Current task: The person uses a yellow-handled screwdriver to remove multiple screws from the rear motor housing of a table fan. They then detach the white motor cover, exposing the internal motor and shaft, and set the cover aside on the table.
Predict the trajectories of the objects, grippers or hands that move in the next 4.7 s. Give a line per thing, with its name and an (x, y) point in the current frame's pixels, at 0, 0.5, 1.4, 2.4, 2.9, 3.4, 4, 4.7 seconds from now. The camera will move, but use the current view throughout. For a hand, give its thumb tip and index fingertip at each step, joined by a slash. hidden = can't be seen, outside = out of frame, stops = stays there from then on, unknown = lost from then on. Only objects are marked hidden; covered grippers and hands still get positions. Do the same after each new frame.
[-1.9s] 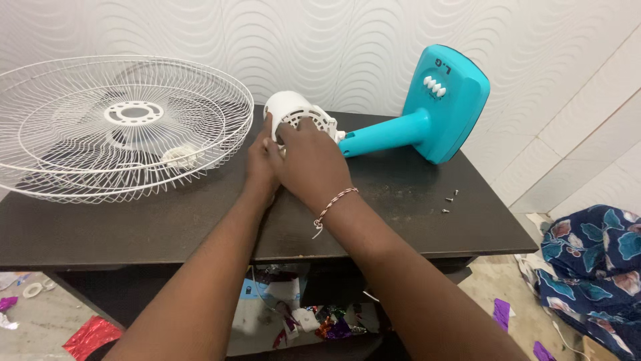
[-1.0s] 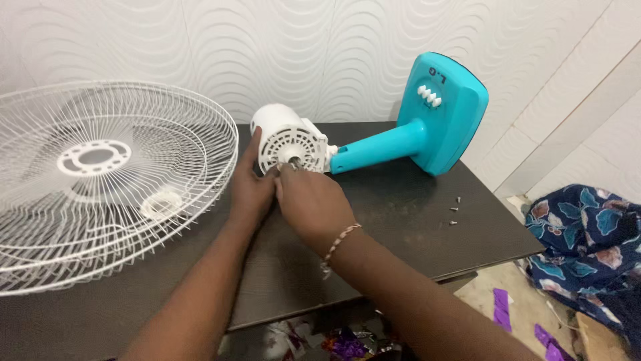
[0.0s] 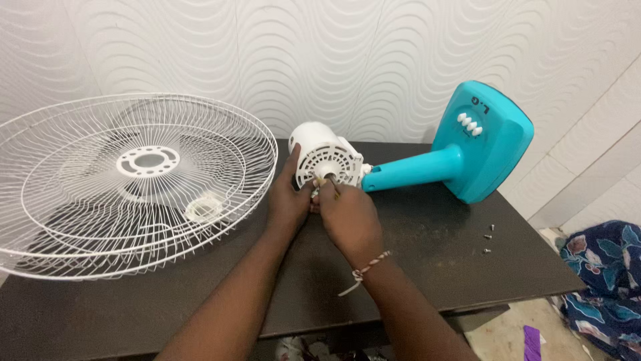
yellow-handled screwdriver: (320, 183) hidden hidden (321, 96) (309, 69) (309, 67) (300, 72) (301, 74)
white perforated motor cover: (327, 170) (330, 164) (330, 162) (313, 149) (317, 132) (308, 128) stops
left hand: (315, 184)/(296, 147) (317, 181)/(299, 141) (312, 183)/(297, 143) (315, 151)/(298, 129) (309, 126)/(307, 128) (303, 126)/(288, 119) (299, 127)/(292, 116) (302, 123)/(292, 112)
right hand: (322, 181)/(319, 202) (315, 198)/(325, 185) (321, 200)/(310, 189) (312, 105)/(320, 72) (300, 78)/(303, 48) (299, 74)/(302, 45) (297, 75)/(293, 41) (296, 71)/(292, 42)

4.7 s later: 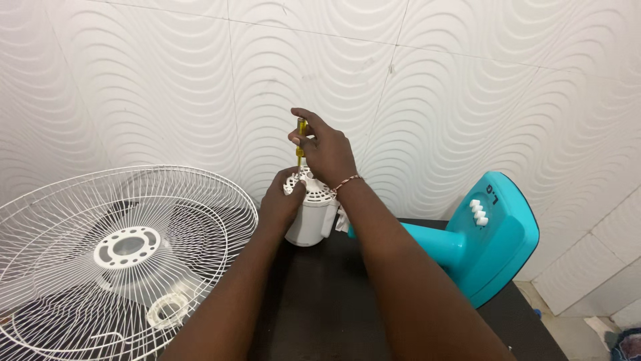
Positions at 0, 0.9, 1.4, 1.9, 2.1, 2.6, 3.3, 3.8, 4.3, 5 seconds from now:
left hand: (303, 183)/(297, 170) (303, 184)/(297, 170) (303, 182)/(298, 169) (303, 184)/(297, 171) (303, 182)/(297, 170) (304, 183)/(280, 160) (302, 184)/(287, 165) stops
right hand: (295, 138)/(294, 110) (301, 138)/(298, 113) (306, 145)/(310, 109) (292, 141)/(301, 112) (297, 142)/(301, 106) (290, 137)/(298, 114) (296, 143)/(304, 111) (289, 145)/(293, 115) (302, 143)/(299, 116) (292, 150)/(293, 115)

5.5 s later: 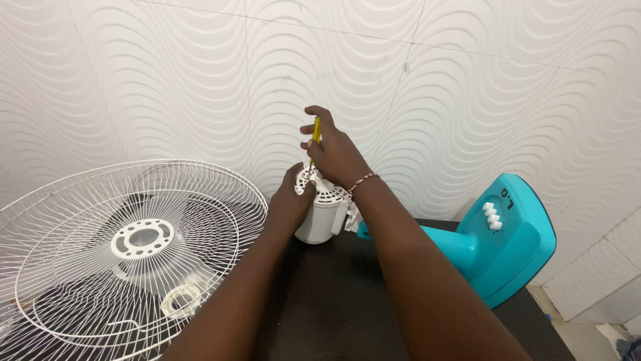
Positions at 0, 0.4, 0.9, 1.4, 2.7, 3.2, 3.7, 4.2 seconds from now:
teal table fan body with white motor: (429, 243) (425, 243) (426, 244) (425, 246) (417, 242) stops
yellow-handled screwdriver: (317, 136) (319, 138) (313, 137) (327, 141) (345, 154) (361, 156) (369, 155) (372, 162)
left hand: (314, 184)/(298, 164) (312, 184)/(297, 164) (315, 185)/(300, 162) (312, 188)/(298, 175) (305, 174)/(303, 172) (310, 171)/(303, 170) (314, 164)/(308, 164) (329, 173)/(322, 171)
right hand: (309, 143)/(307, 110) (312, 141)/(314, 108) (304, 145)/(301, 113) (324, 143)/(332, 105) (341, 153)/(353, 134) (357, 154)/(377, 136) (367, 149)/(390, 131) (360, 159)/(364, 150)

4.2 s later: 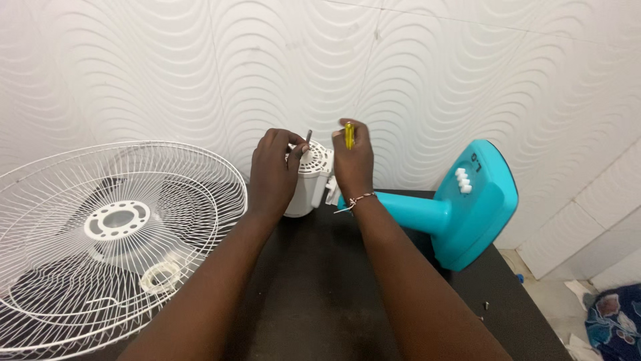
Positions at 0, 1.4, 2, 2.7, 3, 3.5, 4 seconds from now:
yellow-handled screwdriver: (350, 136) (467, 285) (485, 288) (383, 270) (379, 252) (401, 250) (402, 250)
white perforated motor cover: (309, 158) (300, 147) (300, 147) (303, 149) (300, 145) (310, 149) (302, 175)
left hand: (306, 147)/(299, 146) (371, 254)/(364, 251) (371, 255)/(364, 251) (291, 171)/(278, 160) (318, 153)/(298, 130) (315, 144)/(304, 136) (309, 177)/(302, 169)
right hand: (337, 133)/(342, 124) (459, 287)/(462, 274) (469, 282)/(474, 269) (372, 244)/(364, 248) (380, 231)/(362, 235) (406, 227)/(380, 233) (413, 225)/(393, 229)

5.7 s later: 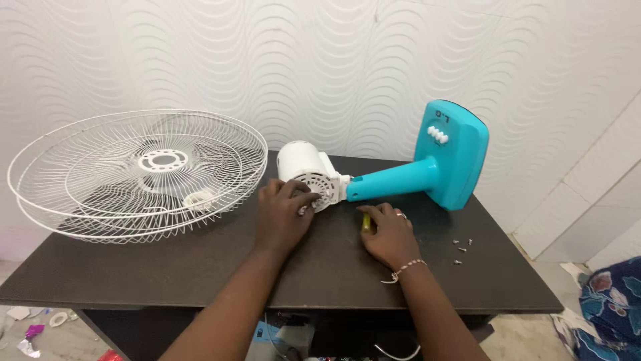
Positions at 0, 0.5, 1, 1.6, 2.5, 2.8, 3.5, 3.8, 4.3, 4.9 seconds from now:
yellow-handled screwdriver: (367, 221) (360, 226) (366, 204) stops
left hand: (310, 207)/(318, 196) (318, 204)/(304, 180) (316, 203)/(303, 160) (320, 203)/(306, 163) (319, 204)/(291, 167) (321, 202)/(294, 166) (318, 198)/(293, 170) (305, 186)/(293, 173) (298, 185)/(290, 177) (295, 184)/(291, 178)
right hand: (366, 235)/(362, 209) (364, 230)/(361, 208) (320, 193)/(323, 165) (320, 191)/(323, 170) (318, 193)/(321, 166) (321, 192)/(325, 168) (324, 191)/(323, 169) (327, 198)/(328, 168) (324, 199)/(340, 168) (336, 188)/(339, 170)

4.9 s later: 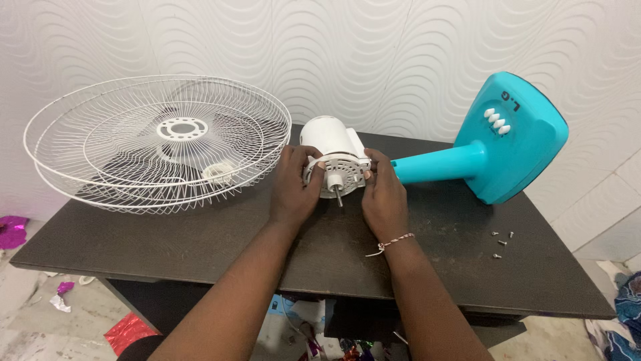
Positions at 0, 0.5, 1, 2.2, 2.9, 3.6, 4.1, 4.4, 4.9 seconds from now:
white perforated motor cover: (337, 175) (337, 177) (337, 174) (335, 177) (335, 185) (338, 188) stops
left hand: (321, 165)/(316, 158) (317, 154)/(305, 150) (318, 152)/(312, 136) (322, 176)/(302, 173) (309, 158)/(298, 156) (316, 167)/(303, 142) (326, 174)/(305, 154) (328, 196)/(310, 177) (323, 182)/(315, 180)
right hand: (366, 171)/(370, 151) (338, 181)/(371, 146) (327, 211)/(350, 146) (332, 200)/(350, 149) (331, 210)/(357, 149) (331, 210)/(353, 151) (329, 214)/(358, 147) (331, 211)/(357, 146) (331, 208)/(352, 153)

